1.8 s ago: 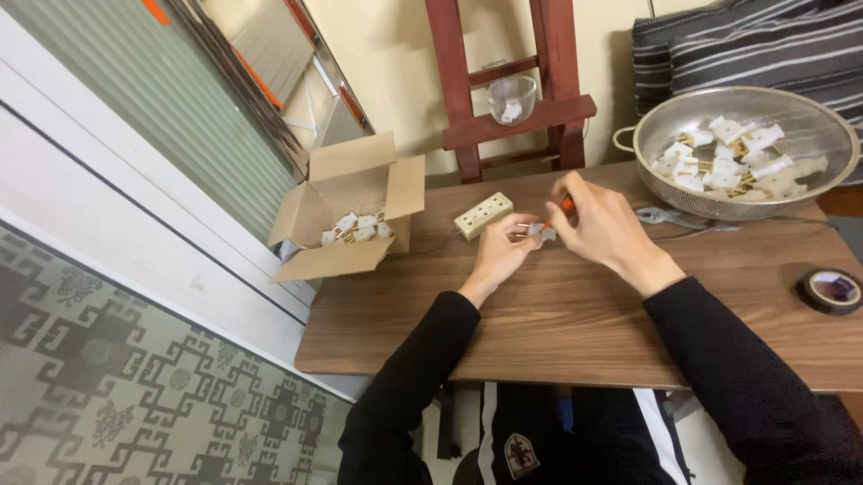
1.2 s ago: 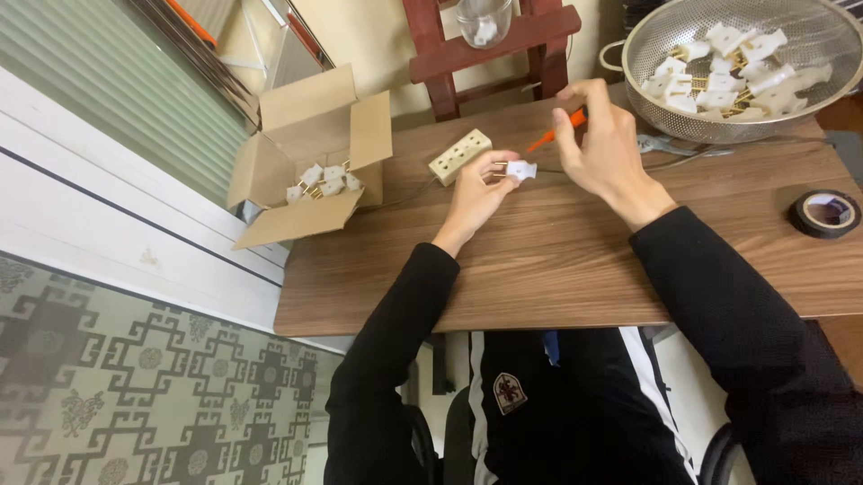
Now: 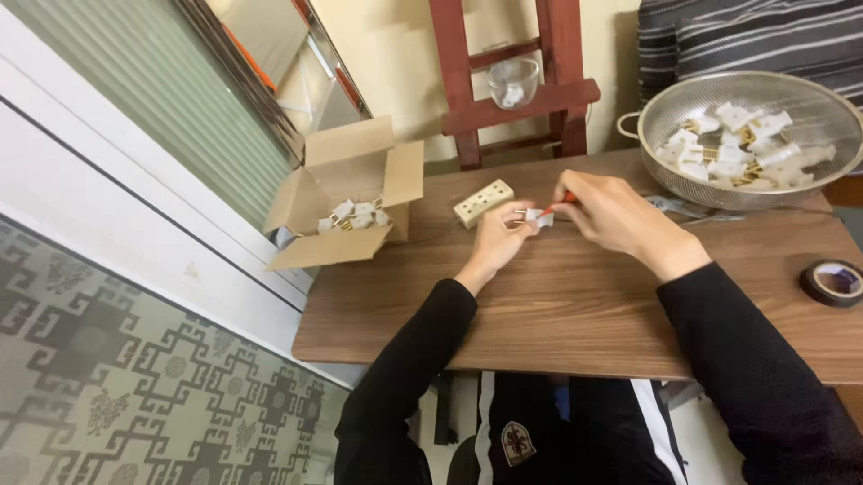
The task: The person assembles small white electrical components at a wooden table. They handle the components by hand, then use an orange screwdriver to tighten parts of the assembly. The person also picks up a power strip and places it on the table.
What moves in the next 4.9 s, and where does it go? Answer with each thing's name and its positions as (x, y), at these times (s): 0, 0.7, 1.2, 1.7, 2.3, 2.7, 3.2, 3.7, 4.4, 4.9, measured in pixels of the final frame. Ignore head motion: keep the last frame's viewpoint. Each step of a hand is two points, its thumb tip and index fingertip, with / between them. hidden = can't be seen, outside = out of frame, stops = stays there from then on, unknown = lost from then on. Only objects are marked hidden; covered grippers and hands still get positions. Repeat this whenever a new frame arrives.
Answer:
white plug with dark cord: (538, 217) (537, 217) (537, 219) (538, 219) (536, 217) (521, 202) (512, 195) (517, 196) (518, 197) (521, 206)
orange screwdriver: (557, 205) (558, 206) (560, 204) (560, 204) (576, 183) (573, 184) (570, 182) (565, 181) (557, 192) (542, 203)
left hand: (538, 227)/(537, 203) (539, 226)/(536, 204) (536, 223)/(536, 204) (538, 223)/(536, 205) (536, 221)/(532, 204) (522, 207)/(517, 191) (510, 198)/(506, 182) (519, 206)/(508, 179) (517, 205)/(505, 178) (526, 212)/(514, 189)
right hand: (559, 208)/(567, 203) (558, 207)/(564, 204) (560, 205)/(565, 197) (558, 203)/(561, 194) (577, 177)/(583, 164) (576, 176)/(582, 163) (575, 177)/(581, 165) (572, 177)/(583, 171) (561, 189)/(566, 182) (549, 206)/(556, 205)

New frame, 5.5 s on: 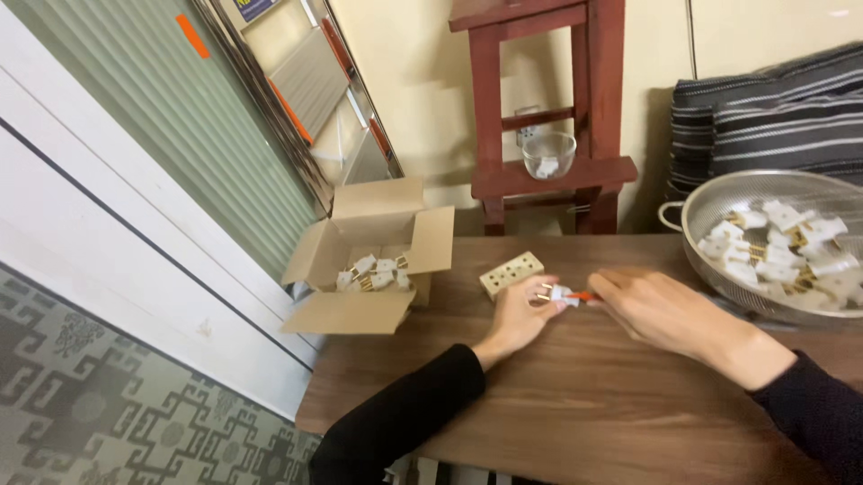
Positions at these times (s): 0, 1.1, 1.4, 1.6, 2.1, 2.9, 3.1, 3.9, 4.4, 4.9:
white plug with dark cord: (562, 295) (563, 291) (564, 294) (565, 294) (565, 294) (561, 283) (554, 278) (518, 262) (550, 277) (515, 257)
orange screwdriver: (587, 295) (602, 297) (605, 305) (602, 305) (609, 306) (599, 312) (587, 346) (556, 338) stops
left hand: (565, 305)/(561, 280) (566, 305)/(561, 278) (568, 305)/(559, 278) (566, 305)/(560, 278) (567, 304)/(561, 276) (563, 293)/(554, 266) (557, 290)/(548, 261) (514, 263)/(511, 246) (544, 280)/(546, 262) (514, 261)/(519, 241)
right hand: (591, 305)/(610, 304) (600, 303)/(618, 298) (610, 308)/(617, 305) (615, 309)/(622, 308) (613, 308)/(618, 303) (607, 324)/(605, 318) (588, 350)/(579, 335) (571, 350)/(578, 325) (555, 289)/(554, 257) (517, 271)/(516, 248)

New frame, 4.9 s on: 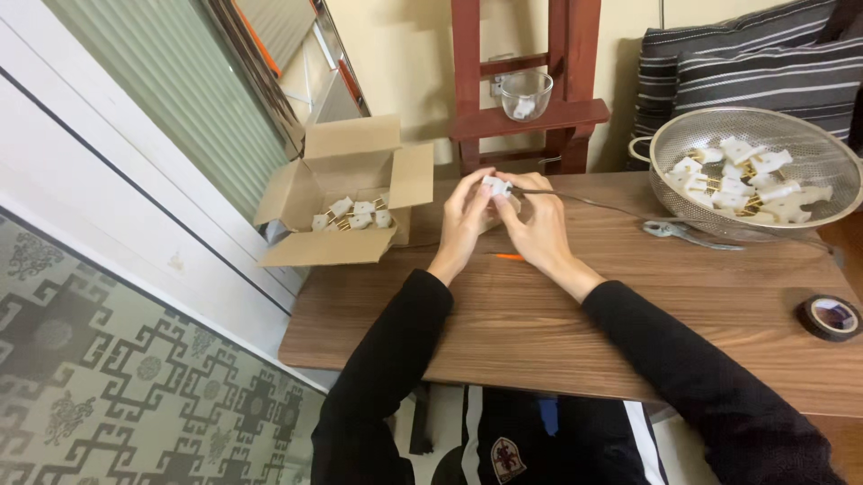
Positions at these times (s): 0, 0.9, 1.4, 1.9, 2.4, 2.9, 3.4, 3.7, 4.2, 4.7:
white plug with dark cord: (496, 186) (474, 194) (505, 198) (525, 206) (532, 210) (531, 207) (531, 207) (521, 201) (503, 191) (459, 174)
left hand: (496, 188)/(500, 171) (454, 177)/(474, 175) (490, 193)/(502, 171) (514, 206)/(520, 179) (487, 215)/(513, 195) (505, 222)/(502, 236) (526, 224)/(539, 207) (527, 229)/(538, 198) (497, 198)/(506, 180) (455, 178)/(457, 160)
right hand: (498, 200)/(498, 176) (535, 229)/(527, 214) (524, 232)/(526, 195) (529, 224)/(532, 201) (538, 224)/(541, 206) (538, 223)/(539, 202) (540, 223)/(536, 205) (532, 229)/(536, 213) (525, 229)/(529, 209) (528, 231)/(527, 219)

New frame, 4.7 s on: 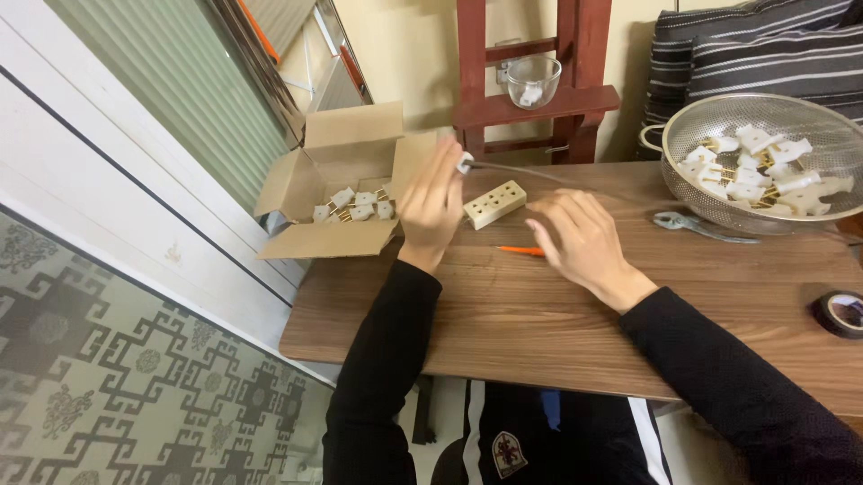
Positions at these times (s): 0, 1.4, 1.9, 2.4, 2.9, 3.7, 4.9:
white plug with dark cord: (462, 163) (509, 187) (518, 190) (520, 191) (517, 187) (516, 185) (533, 191)
cream power strip: (494, 203) (494, 203) (494, 203) (494, 203) (494, 203) (494, 203) (510, 212)
left hand: (458, 167)/(460, 148) (507, 195)/(512, 175) (511, 199)/(511, 187) (514, 201)/(515, 185) (513, 197)/(507, 174) (516, 194)/(512, 182) (508, 227)/(511, 189)
right hand: (534, 222)/(533, 210) (517, 191)/(506, 175) (532, 180)/(511, 193) (519, 185)/(508, 183) (516, 195)/(515, 173) (522, 178)/(518, 171) (529, 189)/(524, 175)

